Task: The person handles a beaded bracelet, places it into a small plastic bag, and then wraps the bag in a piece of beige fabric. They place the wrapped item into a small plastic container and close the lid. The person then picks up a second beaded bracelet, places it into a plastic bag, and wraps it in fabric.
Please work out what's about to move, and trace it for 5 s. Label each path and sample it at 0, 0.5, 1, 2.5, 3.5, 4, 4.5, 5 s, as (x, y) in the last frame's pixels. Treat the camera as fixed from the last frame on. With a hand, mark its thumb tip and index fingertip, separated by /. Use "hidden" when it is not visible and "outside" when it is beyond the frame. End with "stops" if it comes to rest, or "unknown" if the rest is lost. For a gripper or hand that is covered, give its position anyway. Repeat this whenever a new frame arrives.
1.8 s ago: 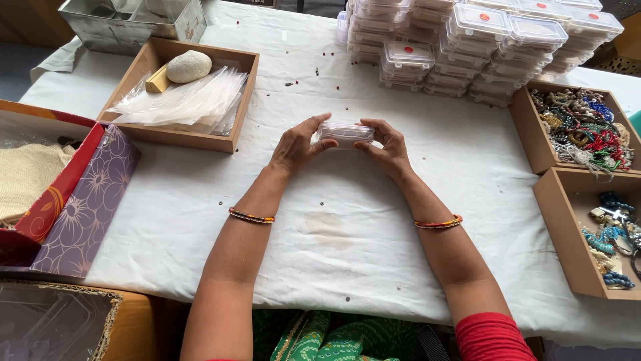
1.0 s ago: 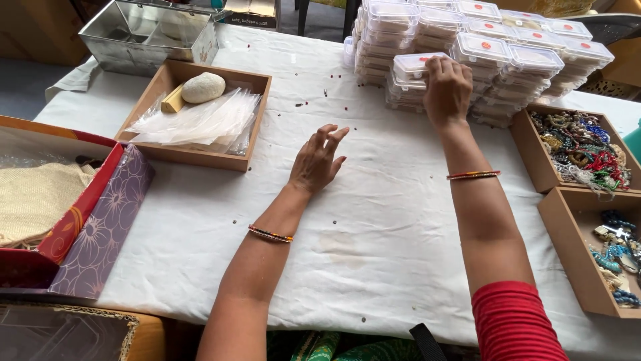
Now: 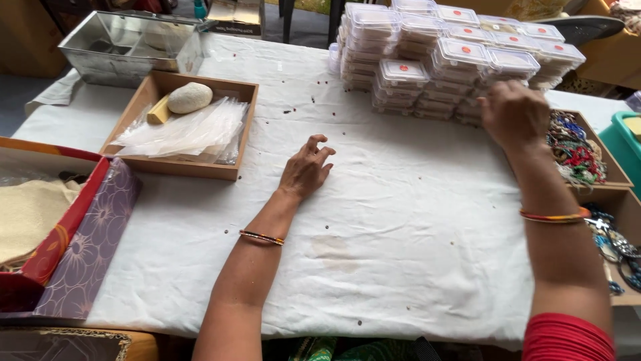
amber beaded bracelet: hidden hidden hidden (569, 149) (364, 167) (353, 161) (347, 164) (349, 172)
left hand: (331, 168)/(332, 153) (325, 166)/(325, 155) (330, 168)/(330, 156) (343, 172)/(341, 161) (354, 167)/(349, 170) (350, 157)/(352, 163) (350, 167)/(347, 163) (348, 162)/(351, 172)
right hand: (484, 102)/(495, 101) (566, 252)/(560, 219) (591, 252)/(609, 251) (612, 115)/(623, 110) (351, 171)/(352, 166) (354, 163)/(356, 163) (344, 180)/(350, 175) (353, 171)/(355, 163)

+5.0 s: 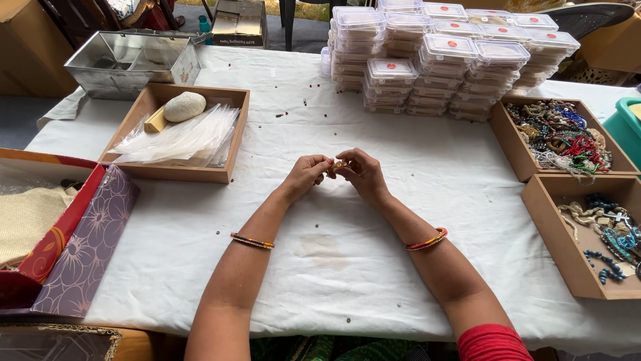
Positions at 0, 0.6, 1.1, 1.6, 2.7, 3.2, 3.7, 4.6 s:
amber beaded bracelet: (334, 168) (343, 167) (333, 155) (333, 162) (339, 164) (334, 159) (332, 158) (335, 165)
left hand: (332, 159)/(336, 169) (335, 156)/(340, 168) (331, 154)/(333, 153) (333, 159)/(333, 161) (340, 165)/(342, 167) (333, 157)/(337, 156) (331, 155)/(333, 159) (333, 165)/(334, 165)
right hand: (336, 168)/(338, 160) (348, 158)/(349, 159) (327, 175)/(328, 170) (330, 173)/(331, 165) (347, 159)/(344, 157) (338, 164)/(337, 161) (330, 174)/(330, 169) (333, 172)/(329, 155)

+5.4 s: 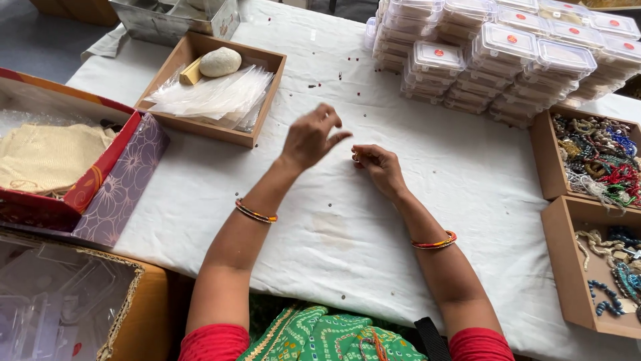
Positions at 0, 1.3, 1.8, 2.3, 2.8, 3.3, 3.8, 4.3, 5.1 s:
amber beaded bracelet: (356, 157) (359, 158) (360, 157) (364, 153) (399, 138) (383, 141) (378, 146) (380, 144) (373, 148)
small clear plastic bag: hidden hidden (217, 89) (282, 88) (368, 117) (352, 138) (344, 128) (351, 131) (365, 143)
left hand: (349, 131)/(335, 123) (215, 100)/(212, 87) (210, 91)/(212, 83) (282, 86)/(289, 80) (341, 123)/(346, 103) (330, 154)/(340, 141) (354, 157)/(350, 154) (355, 144)/(354, 144) (346, 145)/(368, 134)
right hand: (359, 156)/(352, 147) (361, 159)/(354, 150) (362, 159)/(355, 150) (368, 153)/(362, 142) (401, 137)/(404, 126) (390, 140)/(388, 128) (380, 147)/(376, 136) (381, 145)/(377, 133) (372, 144)/(382, 133)

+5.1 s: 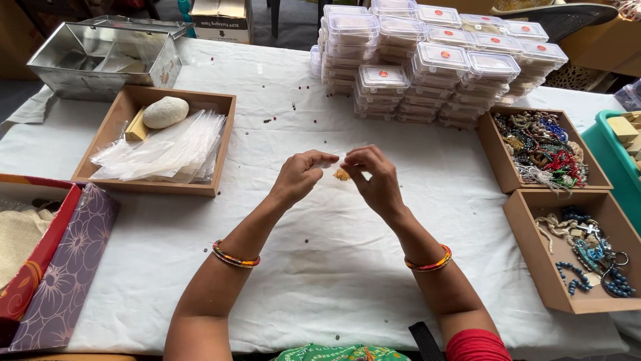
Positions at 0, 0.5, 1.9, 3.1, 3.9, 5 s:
amber beaded bracelet: (342, 174) (343, 180) (337, 165) (321, 175) (309, 165) (314, 166)
small clear plastic bag: (334, 170) (347, 166) (364, 135) (348, 158) (338, 154) (341, 156)
left hand: (315, 174)/(334, 160) (311, 169)/(334, 155) (328, 160)/(321, 147) (326, 169)/(325, 156) (310, 155)/(308, 153) (309, 155)/(309, 149)
right hand: (340, 170)/(348, 159) (358, 188)/(379, 116) (364, 155)/(351, 146) (370, 160)/(372, 160) (363, 159)/(361, 154) (368, 153)/(372, 155)

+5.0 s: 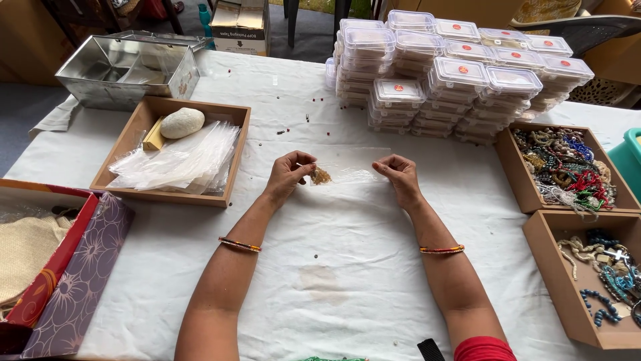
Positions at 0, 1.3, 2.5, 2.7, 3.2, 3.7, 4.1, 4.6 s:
amber beaded bracelet: (319, 175) (342, 186) (340, 184) (341, 184) (347, 190) (346, 197) (345, 195) (341, 192)
small clear plastic bag: (348, 166) (356, 151) (339, 174) (345, 163) (356, 170) (352, 179) (347, 181) (344, 173)
left hand: (315, 164)/(315, 159) (340, 181)/(338, 170) (329, 173)/(327, 172) (327, 174)/(332, 172) (345, 191)/(340, 170) (346, 194)/(342, 173) (343, 184)/(339, 181) (339, 180)/(335, 169)
right hand: (375, 164)/(379, 166) (348, 175)/(344, 171) (337, 190)/(335, 170) (344, 180)/(341, 176) (353, 171)/(351, 171) (353, 171)/(352, 169) (349, 174)/(344, 166) (344, 179)/(339, 171)

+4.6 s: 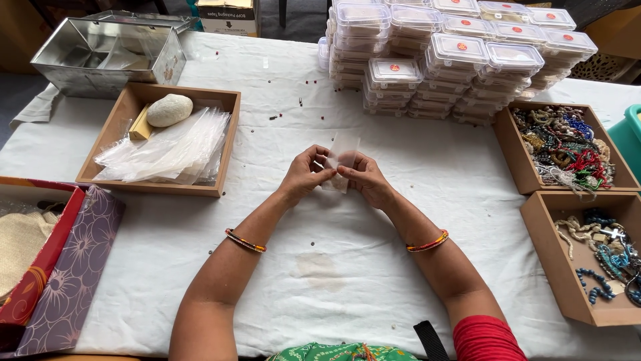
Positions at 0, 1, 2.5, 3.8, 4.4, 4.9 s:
small clear plastic bag: (342, 162) (337, 177) (338, 164) (332, 168) (331, 167) (339, 162)
left hand: (337, 170)/(332, 158) (331, 171)/(329, 168) (334, 162)/(331, 160) (336, 164)/(331, 157) (334, 178)/(327, 147) (337, 169)/(333, 151)
right hand: (342, 169)/(337, 161) (334, 171)/(333, 166) (339, 168)/(348, 137) (339, 166)/(339, 147) (341, 163)/(338, 158) (348, 154)/(351, 159)

